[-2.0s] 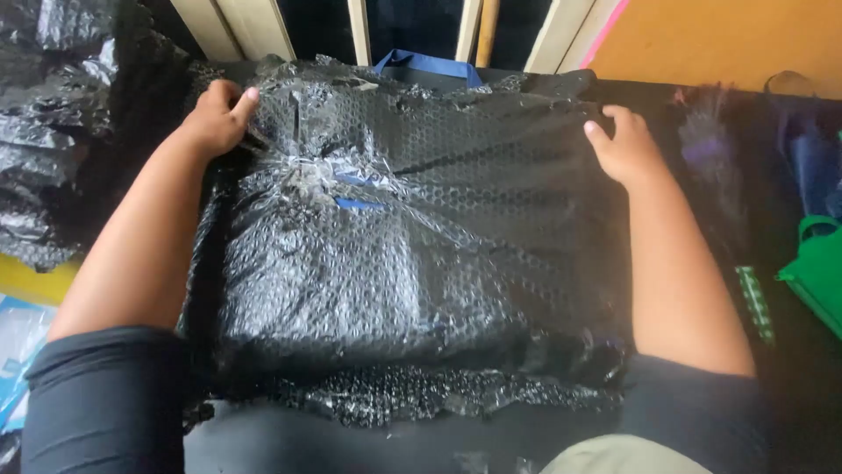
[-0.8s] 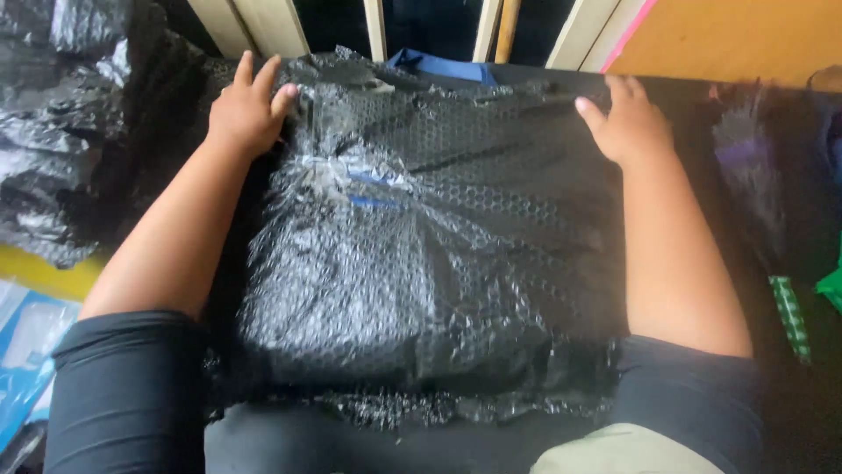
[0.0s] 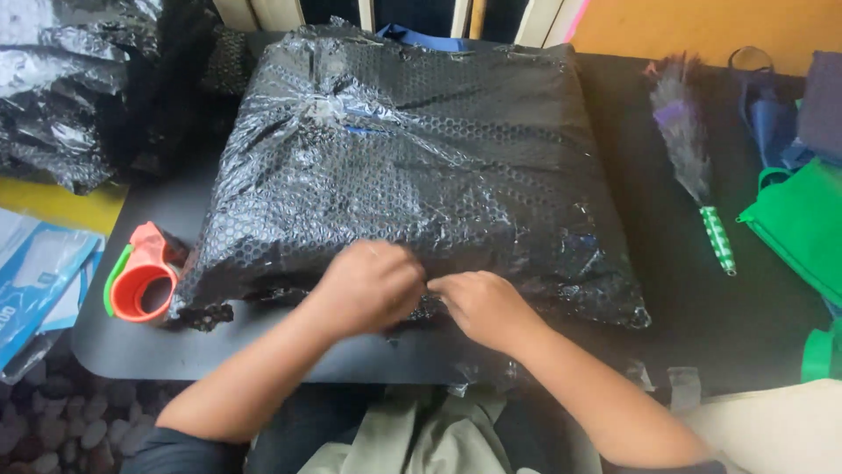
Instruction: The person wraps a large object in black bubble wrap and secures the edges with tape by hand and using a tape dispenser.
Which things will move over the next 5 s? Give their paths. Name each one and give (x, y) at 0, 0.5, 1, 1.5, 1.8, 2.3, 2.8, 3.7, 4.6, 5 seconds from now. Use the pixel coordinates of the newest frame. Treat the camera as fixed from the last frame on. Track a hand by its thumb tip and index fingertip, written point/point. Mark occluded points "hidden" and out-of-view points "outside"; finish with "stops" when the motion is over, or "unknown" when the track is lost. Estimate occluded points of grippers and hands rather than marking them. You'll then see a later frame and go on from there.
large parcel in black bubble wrap: (414, 174) (412, 172) (415, 175) (410, 173) (408, 177) (413, 179) (411, 180) (413, 170) (420, 166) (441, 158)
piece of clear tape: (684, 386) (684, 386) (684, 386) (684, 386) (684, 386) (684, 386) (663, 389) (426, 262) hidden hidden
left hand: (414, 283)/(410, 274) (404, 301)/(409, 287) (411, 308)/(424, 287) (407, 302)/(418, 277) (406, 294)/(414, 269) (387, 281)/(406, 264) (382, 285)/(405, 266) (391, 283)/(409, 266) (249, 242)/(210, 212) (285, 298)/(282, 262)
right hand: (444, 299)/(434, 287) (442, 297)/(442, 298) (447, 260)/(453, 259) (545, 269)/(567, 259) (724, 373)/(732, 365) (701, 393)/(703, 395) (688, 404)/(691, 405) (426, 268)/(449, 267) (426, 255)/(409, 237) (489, 244)/(482, 213)

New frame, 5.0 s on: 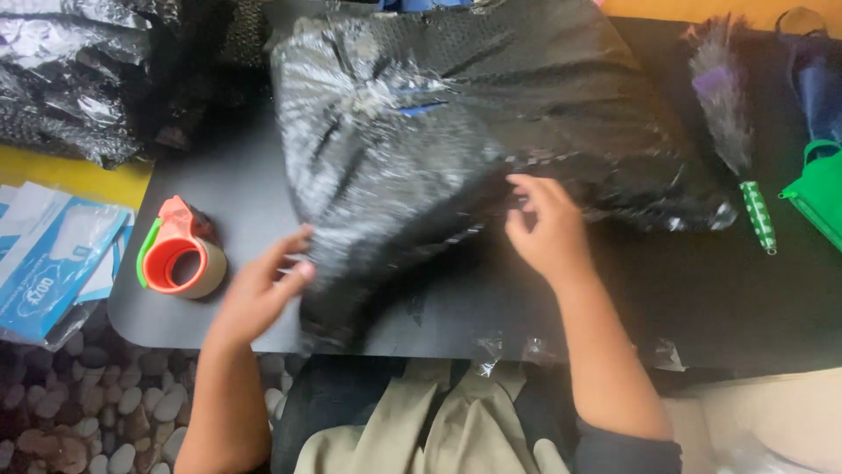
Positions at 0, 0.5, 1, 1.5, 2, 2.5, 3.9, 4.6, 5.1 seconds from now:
large parcel in black bubble wrap: (467, 125) (474, 134) (477, 130) (474, 131) (477, 127) (477, 126) (463, 148) (465, 142) (468, 120)
piece of clear tape: (668, 354) (668, 354) (668, 354) (668, 354) (668, 354) (668, 354) (681, 363) (589, 351) (378, 267)
left hand: (310, 268)/(306, 232) (345, 338)/(330, 332) (381, 302)/(390, 295) (386, 300)/(381, 286) (371, 296)/(378, 299) (346, 257)/(346, 265) (356, 260)/(348, 267) (356, 262)/(346, 268) (345, 285)/(348, 257)
right hand: (516, 215)/(510, 182) (417, 281)/(409, 289) (412, 305)/(421, 316) (394, 279)/(398, 288) (394, 253)/(407, 265) (555, 256)/(559, 258) (693, 357)/(686, 357) (603, 353)/(605, 341) (389, 267)/(389, 259)

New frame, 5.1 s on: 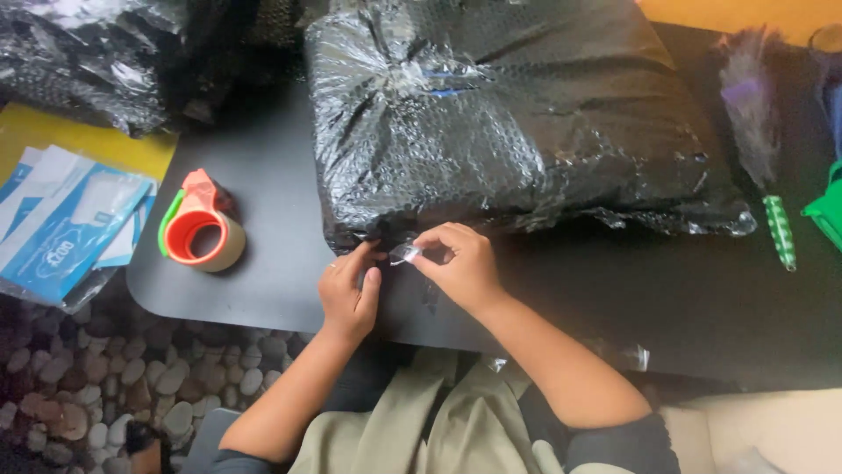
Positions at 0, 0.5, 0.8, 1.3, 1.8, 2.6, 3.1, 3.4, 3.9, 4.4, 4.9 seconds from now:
large parcel in black bubble wrap: (507, 112) (505, 114) (506, 112) (511, 111) (512, 113) (518, 107) (518, 105) (521, 103) (480, 116) (489, 108) (482, 105)
piece of clear tape: (404, 253) (400, 257) (403, 263) (397, 270) (389, 243) hidden hidden hidden hidden hidden hidden
left hand: (371, 267)/(375, 240) (396, 266)/(377, 237) (392, 274)/(375, 236) (380, 283)/(377, 239) (379, 260)/(370, 245) (379, 241)/(381, 231) (388, 259)/(386, 238) (375, 234)/(381, 231) (335, 183)/(332, 166) (556, 270)/(574, 260) (575, 250)/(601, 243)
right hand: (414, 254)/(416, 246) (409, 255)/(409, 248) (413, 256)/(410, 250) (412, 256)/(409, 253) (397, 238)/(400, 232) (408, 225)/(403, 228) (411, 230)/(408, 234) (457, 234)/(453, 228) (711, 290)/(723, 277) (621, 298)/(651, 265) (653, 287)/(642, 280)

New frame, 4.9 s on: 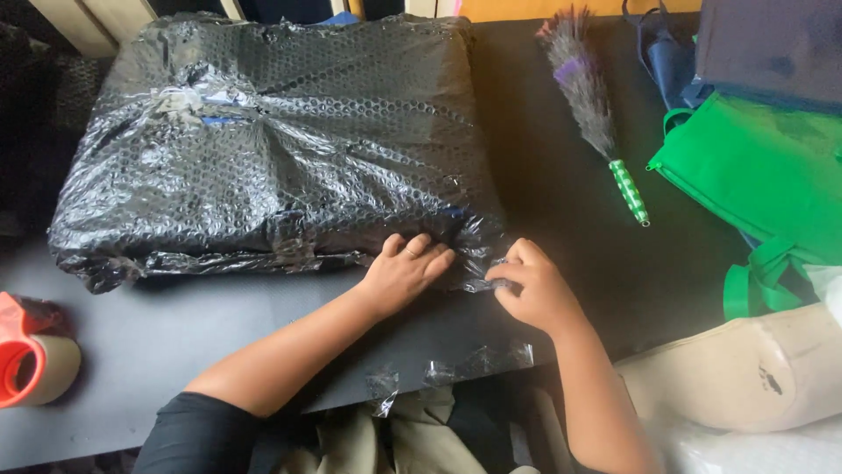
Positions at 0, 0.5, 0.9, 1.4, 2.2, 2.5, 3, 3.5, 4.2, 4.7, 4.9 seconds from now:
piece of clear tape: (522, 354) (522, 354) (522, 354) (522, 354) (522, 354) (522, 354) (516, 365) (538, 409) (452, 236) (461, 224) (457, 222)
left hand: (431, 267)/(450, 253) (439, 268)/(439, 263) (445, 246)/(444, 246) (442, 251)/(442, 240) (431, 262)/(448, 234) (431, 267)/(448, 238) (427, 269)/(445, 241) (425, 269)/(443, 240) (423, 266)/(443, 247) (426, 259)/(446, 231) (427, 259)/(449, 231)
right hand: (504, 284)/(491, 281) (465, 261)/(455, 224) (459, 250)/(455, 239) (459, 226)/(468, 229) (565, 277)/(564, 267) (537, 358)/(545, 344) (526, 381)/(527, 378) (559, 422)/(563, 405) (460, 230)/(459, 219) (466, 229)/(486, 213) (455, 235)/(456, 222)

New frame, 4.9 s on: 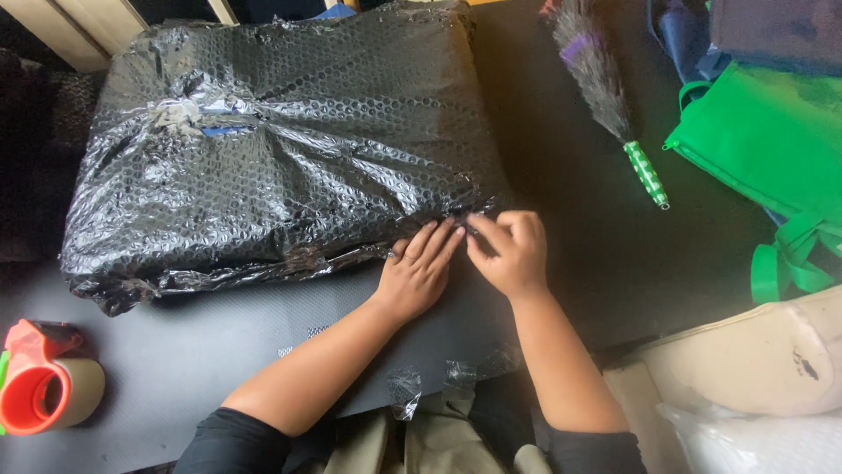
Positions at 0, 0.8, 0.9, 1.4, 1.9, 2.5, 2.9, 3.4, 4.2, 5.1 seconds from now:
large parcel in black bubble wrap: (286, 151) (288, 152) (287, 151) (285, 152) (259, 163) (225, 220) (248, 219) (349, 208) (306, 177) (297, 217)
left hand: (443, 261)/(464, 232) (447, 271)/(464, 238) (446, 271)/(465, 240) (454, 274)/(478, 247) (421, 288)/(425, 283) (329, 412)/(279, 393) (324, 382)/(289, 382) (170, 282)/(115, 272) (178, 334)/(138, 291) (225, 382)/(142, 331)
right hand: (469, 235)/(471, 222) (473, 235)/(475, 210) (480, 228)/(480, 211) (494, 212)/(513, 180) (453, 288)/(472, 250) (448, 144)/(470, 98) (465, 195)/(458, 198) (367, 381)/(399, 399) (521, 141)/(549, 107) (501, 250)/(518, 235)

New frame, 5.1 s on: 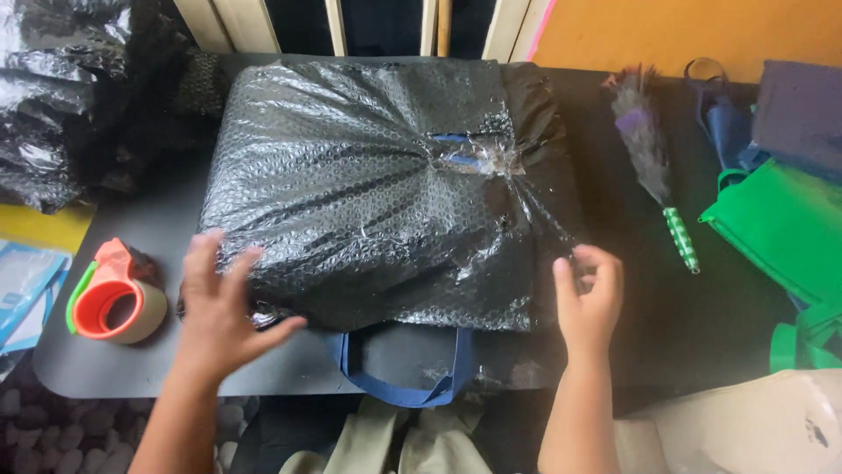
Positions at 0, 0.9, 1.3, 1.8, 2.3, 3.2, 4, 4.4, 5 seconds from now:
left hand: (302, 319)/(258, 253) (337, 262)/(347, 251) (375, 240)/(365, 232) (357, 250)/(365, 241) (340, 260)/(355, 254) (397, 326)/(400, 325) (391, 304)/(392, 301) (389, 300)/(400, 292) (396, 302)/(397, 290)
right hand: (560, 261)/(578, 251) (501, 335)/(477, 322) (449, 354)/(434, 356) (480, 370)/(452, 363) (470, 240)/(486, 224) (414, 260)/(416, 249) (448, 284)/(431, 213) (520, 314)/(504, 294) (436, 319)/(429, 275)

